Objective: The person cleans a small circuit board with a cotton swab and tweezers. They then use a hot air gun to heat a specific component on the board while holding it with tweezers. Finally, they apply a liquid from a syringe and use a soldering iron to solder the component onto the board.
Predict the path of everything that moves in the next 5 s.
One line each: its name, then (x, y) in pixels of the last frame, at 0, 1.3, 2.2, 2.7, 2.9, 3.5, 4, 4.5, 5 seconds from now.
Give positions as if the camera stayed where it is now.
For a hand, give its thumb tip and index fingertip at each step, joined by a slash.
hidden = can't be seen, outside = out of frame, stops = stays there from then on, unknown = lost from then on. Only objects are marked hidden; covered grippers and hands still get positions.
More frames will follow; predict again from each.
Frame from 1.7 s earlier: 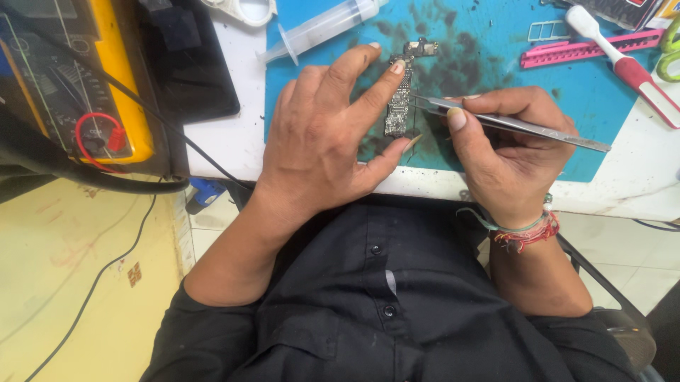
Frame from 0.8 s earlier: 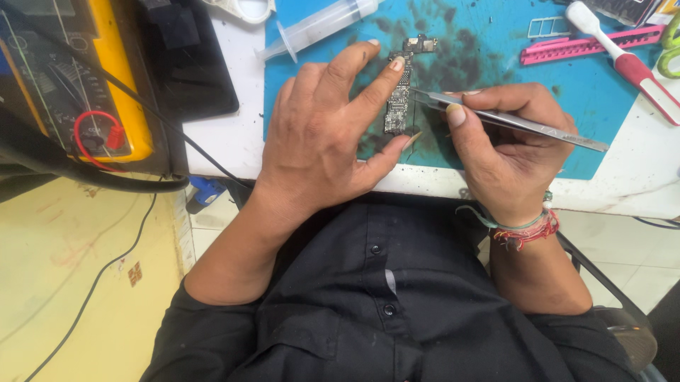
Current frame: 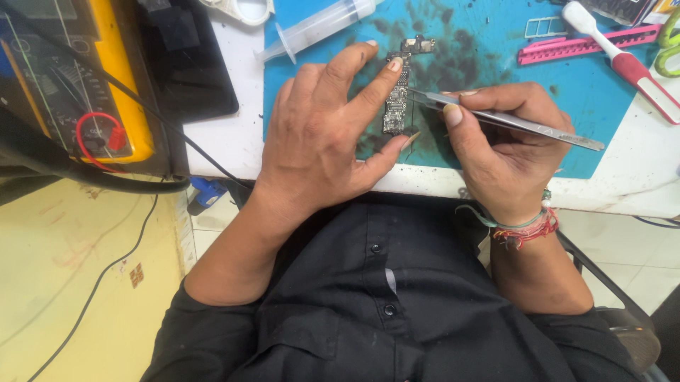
metal tweezers: (508, 120) (481, 120) (481, 126) (519, 123) (489, 134) (483, 139) stops
left hand: (403, 140)/(393, 63) (396, 151)/(379, 141) (392, 158)/(391, 139) (391, 135)/(382, 124) (394, 136)/(386, 84) (399, 141)/(390, 61) stops
right hand: (455, 104)/(472, 98) (429, 128)/(441, 111) (436, 132)/(443, 122) (483, 112)/(484, 102) (460, 111)/(474, 103) (431, 107)/(443, 96) (432, 108)/(443, 105) stops

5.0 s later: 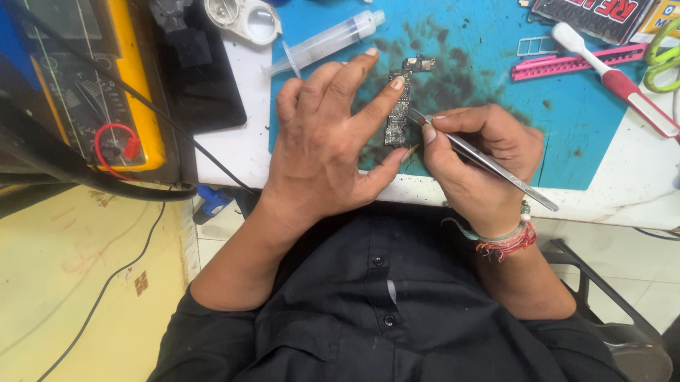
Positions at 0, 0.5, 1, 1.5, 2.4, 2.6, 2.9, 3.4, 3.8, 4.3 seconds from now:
metal tweezers: (483, 158) (484, 156) (483, 156) (482, 156) (484, 138) (499, 133) (515, 111) (510, 100) stops
right hand: (430, 128)/(440, 126) (432, 125)/(440, 125) (431, 125)/(439, 123) (430, 125)/(438, 122) (446, 112)/(457, 94) (453, 110)/(460, 91) (442, 108)/(461, 98) (433, 100)/(451, 99) stops

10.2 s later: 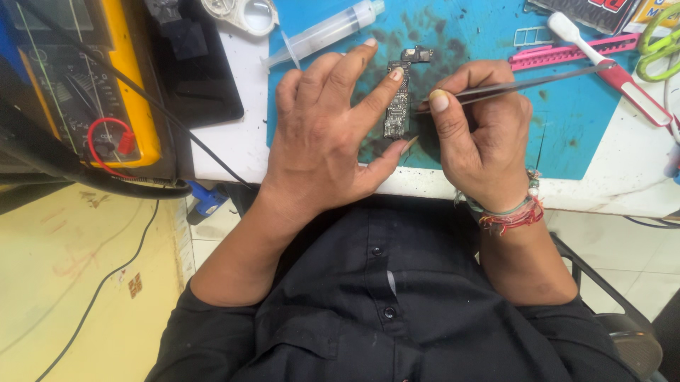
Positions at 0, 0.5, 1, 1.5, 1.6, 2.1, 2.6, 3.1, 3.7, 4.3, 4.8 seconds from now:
metal tweezers: (510, 86) (509, 87) (510, 87) (509, 86) (510, 86) (519, 93) (583, 62) stops
red and white toothbrush: (607, 68) (607, 68) (607, 68) (607, 68) (607, 68) (607, 68) (607, 68) (663, 69) (472, 166) (487, 155) (488, 148)
right hand: (438, 91)/(445, 98) (438, 91)/(445, 97) (437, 91)/(440, 103) (434, 94)/(438, 106) (434, 94)/(437, 108) (446, 93)/(451, 96) (602, 60)/(643, 18) (657, 89)/(663, 70) (447, 140)/(422, 127) (455, 138)/(427, 122) (459, 130)/(432, 118)

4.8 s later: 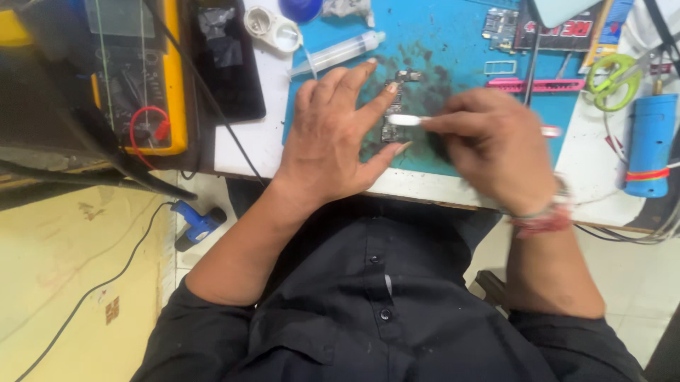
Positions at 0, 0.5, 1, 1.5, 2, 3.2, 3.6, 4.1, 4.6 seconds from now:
red and white toothbrush: (473, 125) (525, 117) (493, 94) (467, 86) (474, 83) (505, 71) (474, 89) (485, 75) (462, 105)
right hand: (446, 135)/(425, 123) (511, 111)/(506, 100) (436, 111)/(441, 98) (405, 121)/(419, 102) (402, 121)/(418, 106) (420, 114)/(438, 98) (403, 131)/(418, 115) (403, 114)/(424, 98) (402, 129)/(420, 112)

